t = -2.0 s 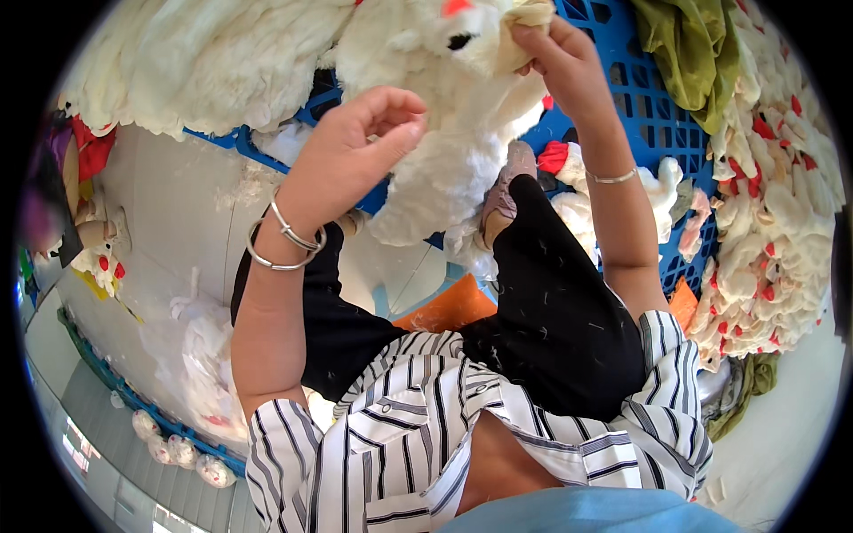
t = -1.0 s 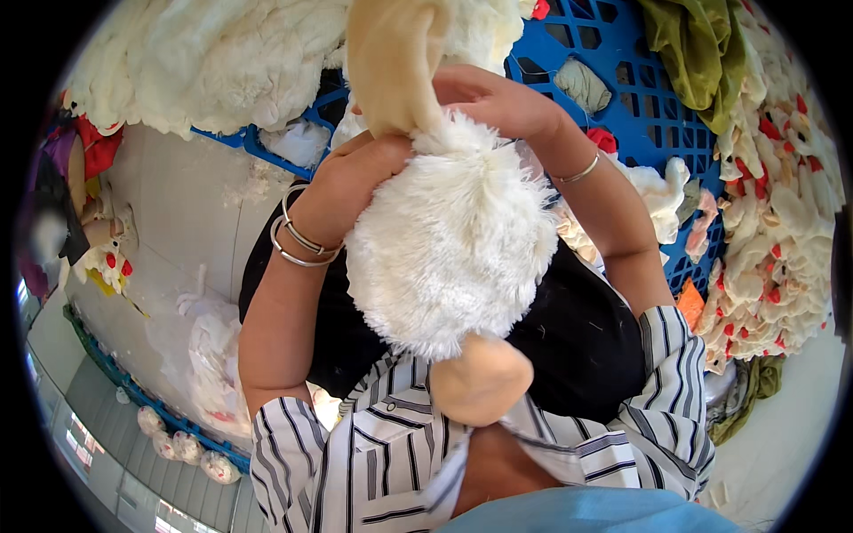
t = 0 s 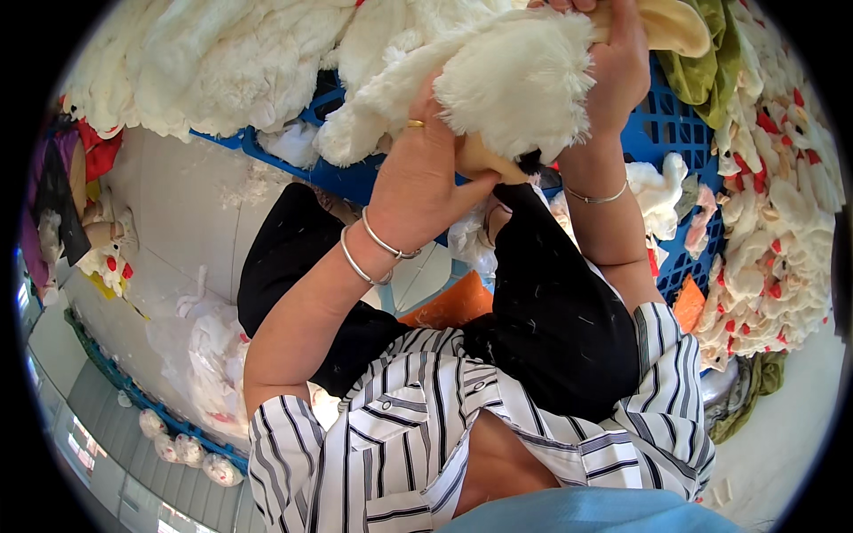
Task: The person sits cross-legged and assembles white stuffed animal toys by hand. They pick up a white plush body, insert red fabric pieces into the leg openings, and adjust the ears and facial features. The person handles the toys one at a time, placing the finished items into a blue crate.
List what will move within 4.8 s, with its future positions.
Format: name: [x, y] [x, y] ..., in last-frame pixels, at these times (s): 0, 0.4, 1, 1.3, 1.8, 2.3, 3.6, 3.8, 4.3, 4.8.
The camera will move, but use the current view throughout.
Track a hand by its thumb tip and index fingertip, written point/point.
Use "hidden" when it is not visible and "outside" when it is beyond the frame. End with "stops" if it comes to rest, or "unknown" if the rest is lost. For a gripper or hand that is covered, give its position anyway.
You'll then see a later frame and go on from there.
white plush lamb toy skin: [486, 80] [534, 82] [424, 115] [374, 91] [413, 146] [393, 168] [381, 134] [484, 115] [419, 95] [418, 98]
left hand: [492, 180]/[459, 82] [516, 200]/[511, 139] [177, 109]/[184, 69] [171, 120]/[180, 106] [412, 147]/[408, 104] [367, 79]/[381, 108] [323, 84]/[353, 79] [433, 228]/[442, 182] [324, 69]/[323, 40] [360, 99]/[371, 83]
right hand: outside [727, 32]/[701, 28] [667, 19]/[649, 61] outside/[619, 39] outside/[465, 2] [382, 138]/[389, 112] [451, 95]/[456, 119] [588, 73]/[580, 38] outside [454, 121]/[475, 128]

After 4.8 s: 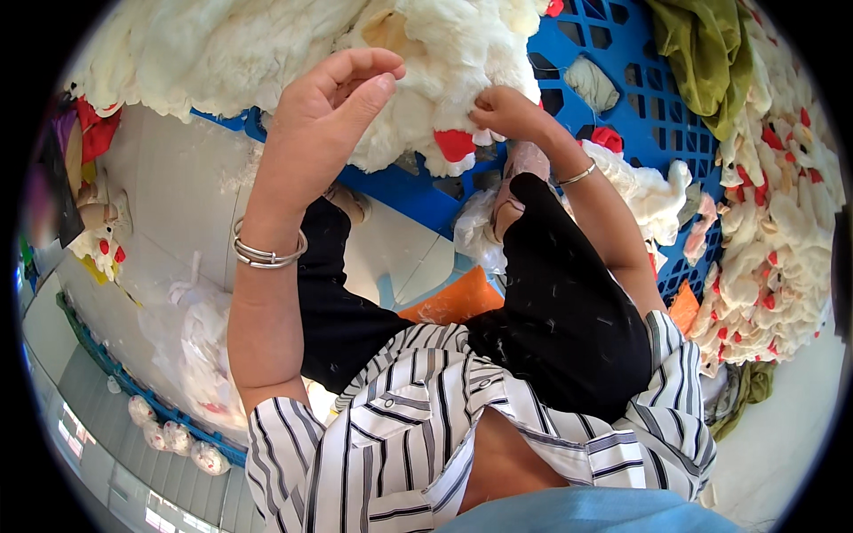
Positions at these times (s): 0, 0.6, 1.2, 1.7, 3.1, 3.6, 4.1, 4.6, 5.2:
white plush lamb toy skin: [433, 87] [435, 93] [435, 70] [417, 77] hidden hidden hidden hidden hidden
white plush lamb toy skin: hidden hidden hidden hidden [478, 56] [450, 105] [450, 127] [424, 118] [386, 106]
left hand: [387, 80]/[397, 64] [446, 119]/[420, 25] [433, 100]/[438, 75] [288, 45]/[327, 42] [352, 57]/[382, 46] [366, 66]/[394, 63] [382, 80]/[399, 77] [419, 84]/[414, 74] [269, 52]/[301, 53]
right hand: [469, 112]/[490, 121] [498, 49]/[472, 63] [460, 83]/[446, 64] [504, 69]/[508, 50] [500, 49]/[513, 45] [455, 238]/[452, 218] [485, 39]/[491, 30] [422, 125]/[425, 87] [471, 74]/[468, 45]

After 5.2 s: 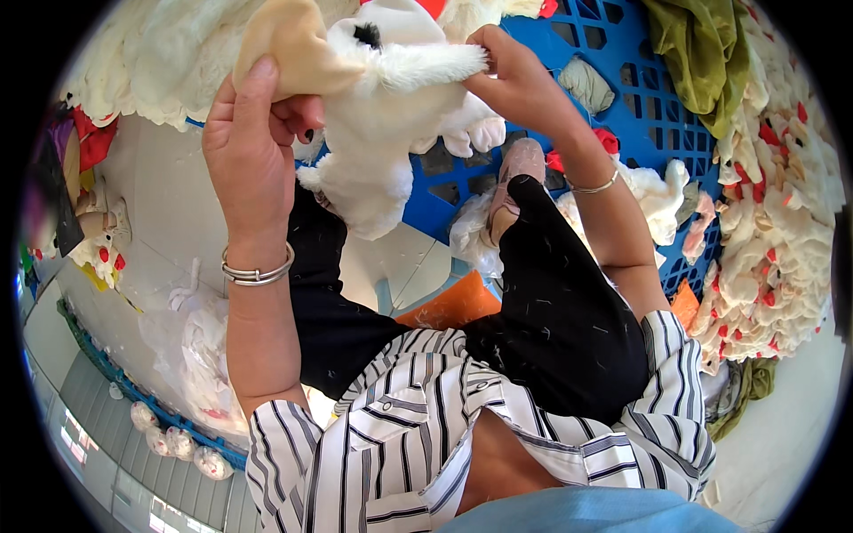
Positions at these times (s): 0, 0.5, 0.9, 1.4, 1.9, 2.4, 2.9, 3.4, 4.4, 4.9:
white plush lamb toy skin: [380, 113] [371, 114] [389, 113] [426, 86] [399, 86] [402, 159] [424, 133] [428, 107] [427, 133] [421, 160]
left hand: [261, 63]/[294, 63] [223, 74]/[256, 65] [237, 72]/[267, 55] [437, 119]/[399, 56] [421, 136]/[405, 80] [292, 131]/[300, 85] [263, 93]/[330, 56] [188, 82]/[197, 58] [369, 76]/[396, 88] [396, 97]/[415, 106]
right hand: [465, 80]/[462, 50] [440, 85]/[436, 68] [453, 79]/[448, 59] [439, 96]/[448, 46] [414, 182]/[402, 129] [460, 97]/[426, 64] [510, 21]/[466, 6] outside [551, 22]/[581, 18] [433, 104]/[439, 97]

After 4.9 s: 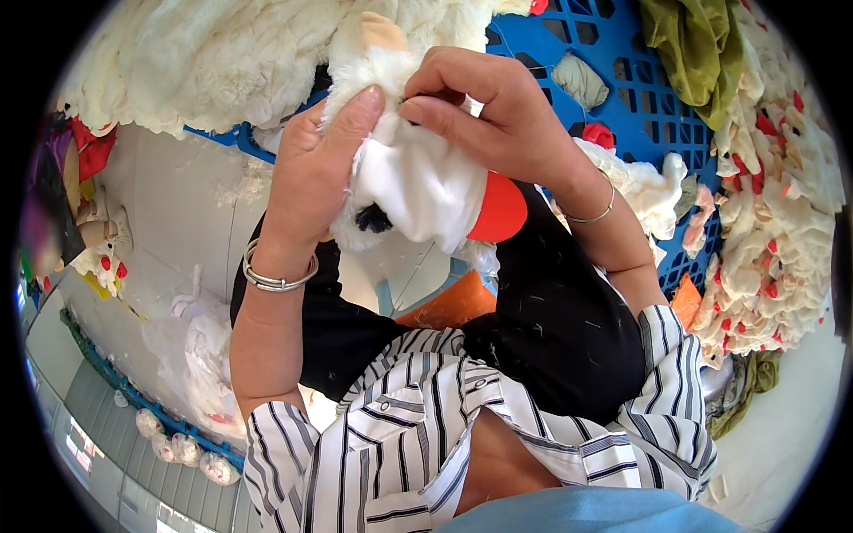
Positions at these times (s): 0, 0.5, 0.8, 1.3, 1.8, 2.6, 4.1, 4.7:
white plush lamb toy skin: [407, 160] [405, 141] [389, 146] [380, 145] [378, 145] [394, 164] [391, 153] [389, 152]
left hand: [378, 98]/[399, 106] [374, 104]/[385, 93] [372, 92]/[392, 94] [353, 88]/[384, 99] [350, 82]/[381, 97] [348, 87]/[399, 103] [405, 133]/[399, 110] [400, 133]/[398, 114]
right hand: [415, 103]/[421, 96] [439, 102]/[452, 93] [381, 180]/[415, 154] [377, 198]/[418, 151] [381, 168]/[422, 155] [385, 165]/[429, 149] [418, 141]/[411, 128] [414, 149]/[419, 126]

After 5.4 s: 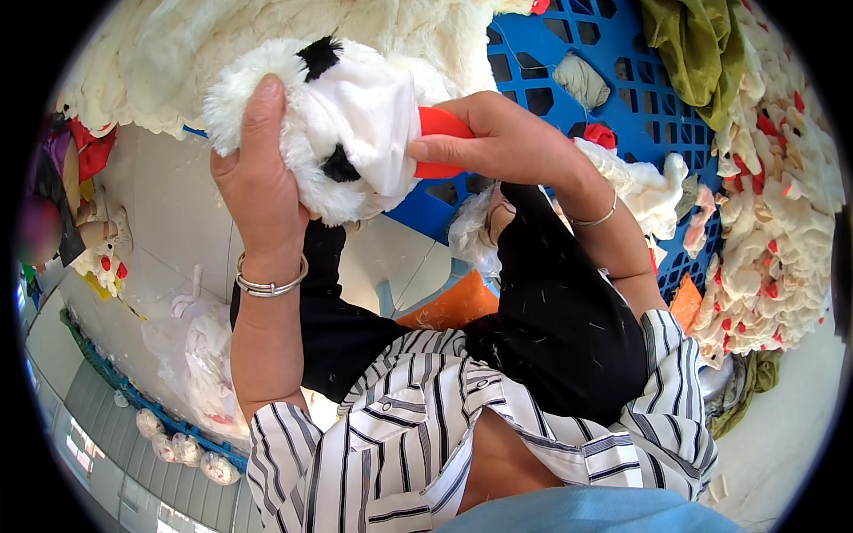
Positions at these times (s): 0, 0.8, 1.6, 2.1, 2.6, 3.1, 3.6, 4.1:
white plush lamb toy skin: [346, 127] [456, 155] [420, 91] [432, 116] hidden hidden hidden hidden
white plush lamb toy skin: hidden hidden hidden hidden hidden hidden [425, 23] [430, 126]
bunch of white plush lamb skins: hidden hidden hidden hidden [415, 76] [415, 76] [433, 41] [463, 164]
left hand: [274, 81]/[281, 63] [427, 248]/[434, 147] [289, 87]/[311, 60] [328, 76]/[349, 66] [317, 94]/[336, 84] [363, 86]/[336, 74] [427, 76]/[382, 72] [430, 248]/[445, 227]
right hand: [415, 150]/[427, 143] [752, 69]/[720, 86] [464, 61]/[492, 30] [420, 149]/[421, 144] unknown

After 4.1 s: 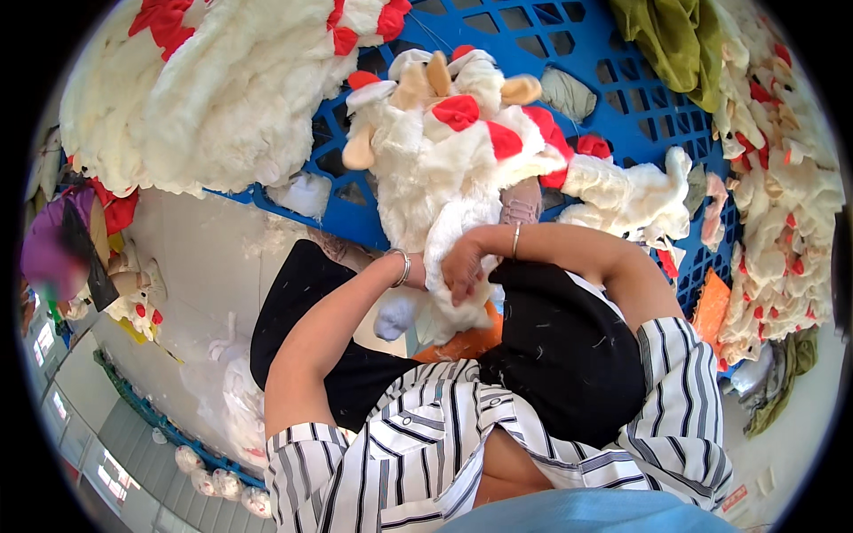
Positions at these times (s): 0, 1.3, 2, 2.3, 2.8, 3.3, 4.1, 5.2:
white plush lamb toy skin: [426, 167] [360, 179] [382, 195] [390, 165] [393, 192] [377, 164] [389, 145] hidden
bunch of white plush lamb skins: [460, 200] [450, 245] stops
left hand: [441, 283]/[454, 261] [317, 174]/[315, 147] [285, 161]/[297, 140] [256, 142]/[252, 132] [363, 147]/[362, 139] [268, 115]/[285, 133] [385, 162]/[374, 129] [196, 158]/[210, 137]
right hand: [450, 297]/[461, 287] [414, 92]/[409, 114] [411, 107]/[410, 102] [455, 54]/[451, 57] [400, 135]/[414, 112] [485, 124]/[467, 148] [448, 142]/[449, 130] unknown

